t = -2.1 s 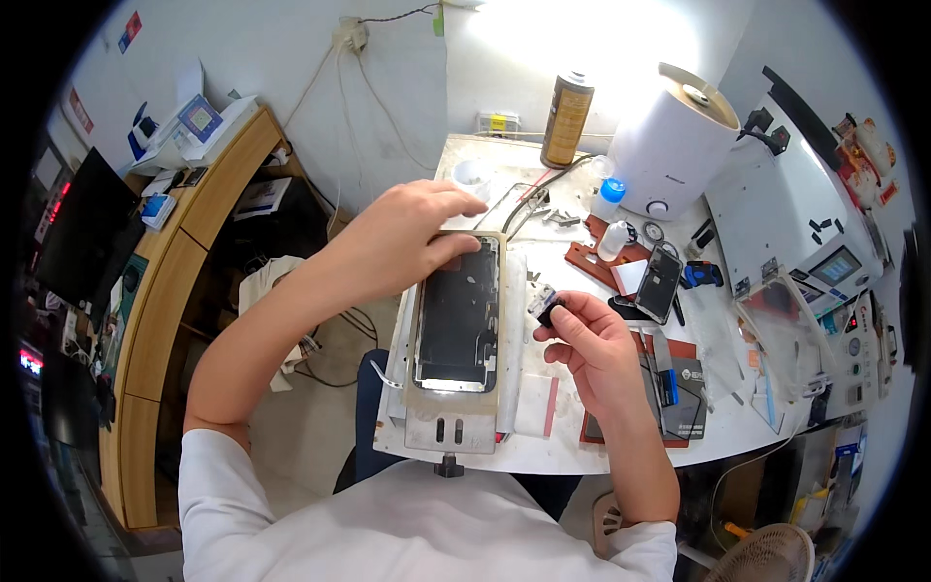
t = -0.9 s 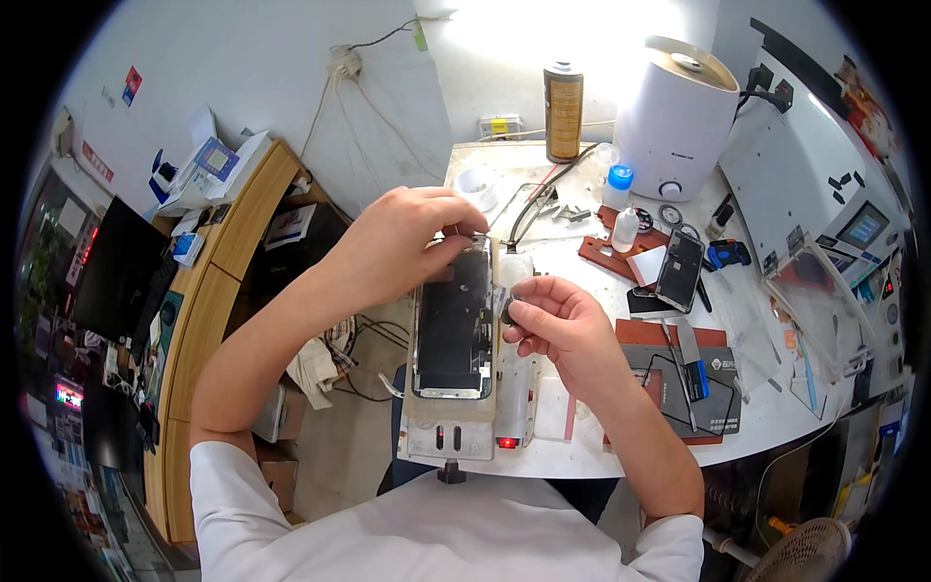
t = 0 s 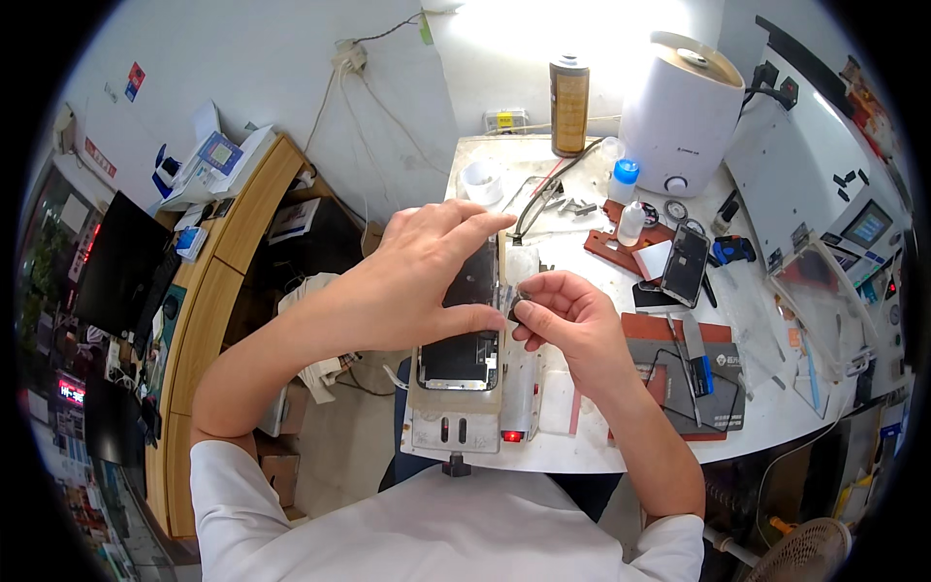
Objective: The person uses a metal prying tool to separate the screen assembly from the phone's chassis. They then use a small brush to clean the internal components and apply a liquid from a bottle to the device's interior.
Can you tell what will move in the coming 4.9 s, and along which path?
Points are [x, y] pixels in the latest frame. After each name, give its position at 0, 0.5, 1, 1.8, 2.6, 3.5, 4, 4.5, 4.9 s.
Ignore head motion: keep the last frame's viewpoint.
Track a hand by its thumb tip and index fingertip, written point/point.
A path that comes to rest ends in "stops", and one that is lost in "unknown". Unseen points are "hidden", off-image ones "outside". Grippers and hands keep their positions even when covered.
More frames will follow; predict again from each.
small metal prying blade with black grip: [512, 304] [515, 309] [518, 310] [534, 314] [532, 329] [577, 366] [571, 356] [560, 355] [560, 355]
left hand: [487, 322]/[508, 219] [472, 319]/[509, 224] [471, 319]/[513, 227] [487, 316]/[521, 219] [485, 317]/[520, 231] [510, 316]/[509, 315] [499, 323]/[498, 320] [501, 325]/[497, 319] [507, 328]/[498, 315]
right hand: [523, 306]/[518, 289] [526, 308]/[516, 291] [528, 308]/[517, 293] [544, 309]/[536, 289] [542, 322]/[531, 305] [586, 366]/[579, 346] [579, 359]/[571, 337] [631, 286]/[647, 262] [632, 231]/[649, 207]

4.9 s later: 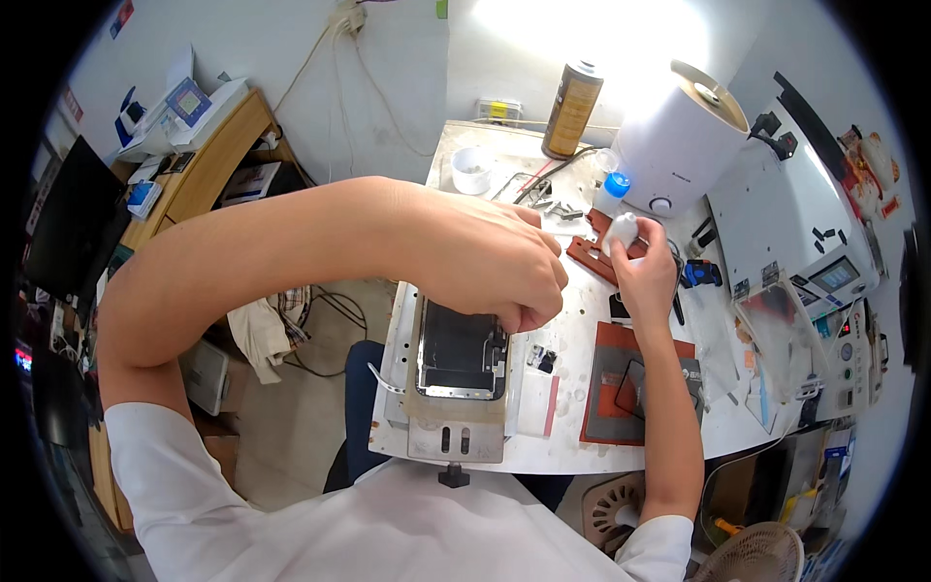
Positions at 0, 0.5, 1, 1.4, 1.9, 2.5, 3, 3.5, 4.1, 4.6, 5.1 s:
small metal prying blade with black grip: [543, 359] [543, 359] [543, 359] [543, 359] [543, 359] [543, 359] [543, 359] [543, 358] [557, 319] [553, 314] [526, 331]
small clear squeeze bottle with white nozzle: [620, 234] [574, 372] [558, 371] [556, 376] [557, 365] [634, 315] [585, 298] stops
left hand: [507, 332]/[499, 318] [518, 330]/[507, 324] [526, 328]/[512, 325] [522, 331]/[510, 323] [519, 330]/[512, 324] [527, 303]/[527, 299] [431, 226]/[455, 202] [483, 237]/[498, 228] [476, 235]/[469, 221] [486, 233]/[477, 221] [507, 239]/[499, 233]
right hand: [616, 243]/[635, 223] [589, 385]/[566, 367] [580, 386]/[552, 365] [581, 391]/[553, 371] [579, 384]/[554, 360] [625, 331]/[642, 287] [609, 322]/[624, 291] [541, 362]/[556, 353] [544, 319]/[550, 306] [545, 312]/[543, 303] [524, 325]/[515, 308]

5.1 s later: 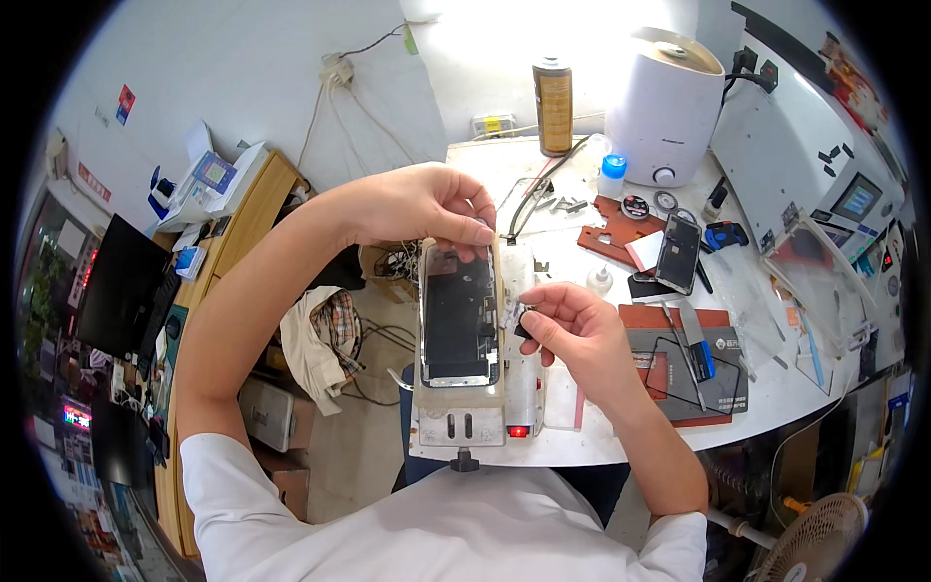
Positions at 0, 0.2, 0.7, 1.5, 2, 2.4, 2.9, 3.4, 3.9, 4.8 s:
small metal prying blade with black grip: [522, 320] [521, 331] [519, 341] [513, 350] stops
left hand: [492, 239]/[489, 235] [496, 239]/[494, 236] [500, 238]/[502, 235] [501, 237]/[507, 237] [509, 238]/[510, 239] [509, 240]/[510, 240] stops
right hand: [526, 316]/[519, 303] [526, 329]/[518, 313] [530, 345]/[528, 323] [527, 351]/[538, 332] stops

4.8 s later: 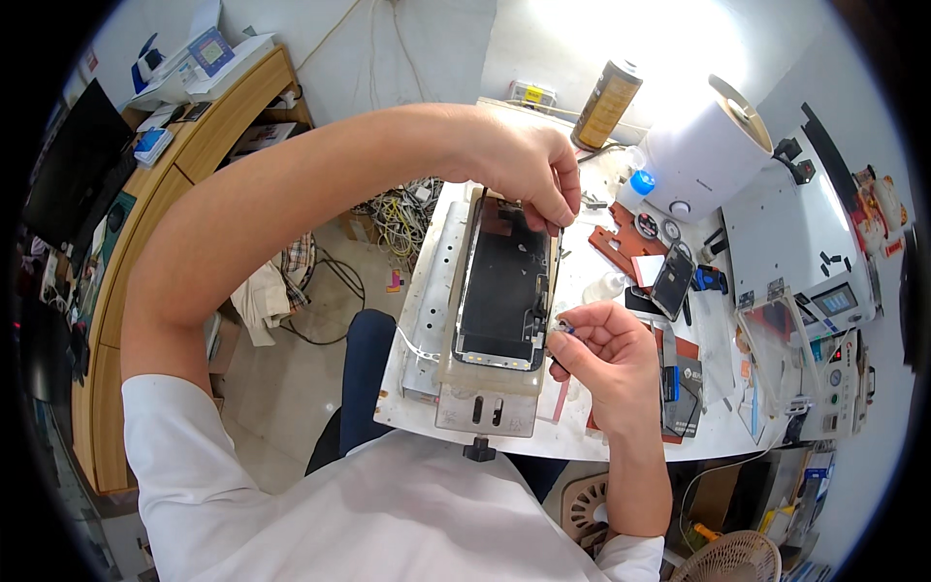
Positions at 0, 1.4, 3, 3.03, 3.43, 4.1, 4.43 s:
small metal prying blade with black grip: [560, 332] [561, 352] stops
small clear squeeze bottle with white nozzle: [605, 288] [605, 288] [607, 338] stops
left hand: [572, 228]/[564, 217] [583, 233]/[580, 221] [384, 354]/[373, 327] [384, 354]/[373, 327] unknown
right hand: [552, 337]/[558, 321] [632, 275]/[627, 264] [619, 332]/[598, 315] stops

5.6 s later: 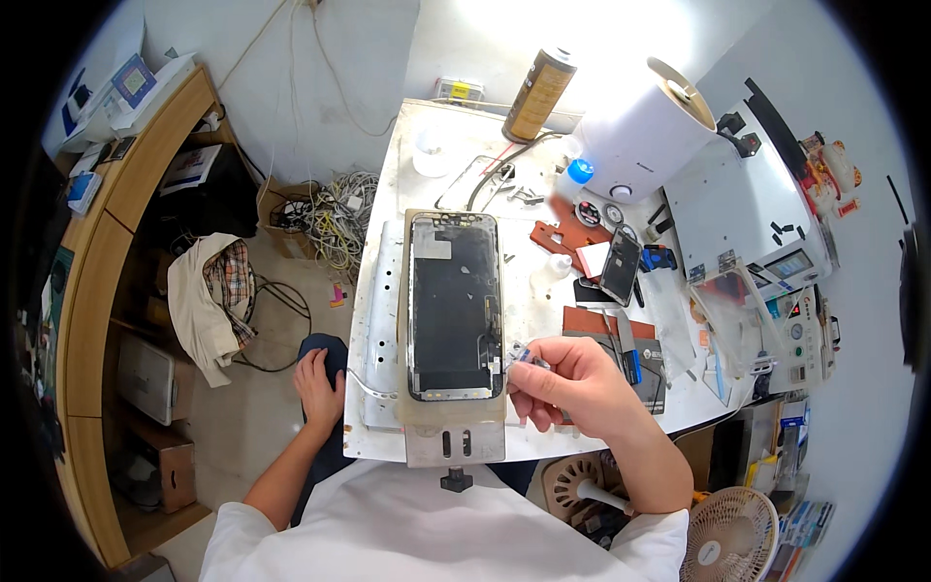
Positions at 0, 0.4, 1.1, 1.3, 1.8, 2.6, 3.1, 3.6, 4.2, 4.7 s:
small metal prying blade with black grip: [524, 359] [521, 353] [520, 353] [520, 354] [515, 351] [512, 352] [511, 358] [512, 370] stops
right hand: [517, 361]/[510, 387] [512, 364]/[513, 390] [514, 367]/[511, 392] [516, 370]/[511, 392] [516, 367]/[512, 389] [515, 368]/[506, 389] [517, 375]/[510, 401] [514, 386]/[506, 409] [510, 390]/[508, 420] [508, 380]/[519, 403]

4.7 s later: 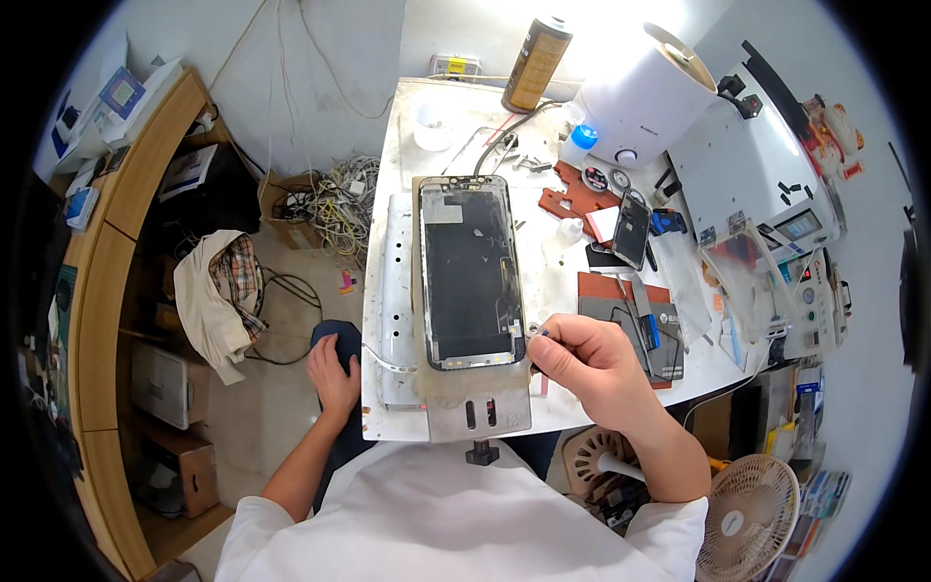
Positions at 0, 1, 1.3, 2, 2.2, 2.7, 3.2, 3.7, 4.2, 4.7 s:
small clear squeeze bottle with white nozzle: [563, 236] [563, 236] [563, 236] [562, 235] [576, 231] [522, 327] [496, 332] [489, 332] [496, 331] [519, 325]
right hand: [528, 346]/[540, 371] [547, 329]/[540, 359] [549, 327]/[549, 326] [547, 251]/[570, 219] [557, 246]/[580, 219] [573, 320]/[525, 285] [547, 315]/[500, 292] [543, 315]/[501, 291] [546, 314]/[504, 287] [564, 313]/[520, 286]

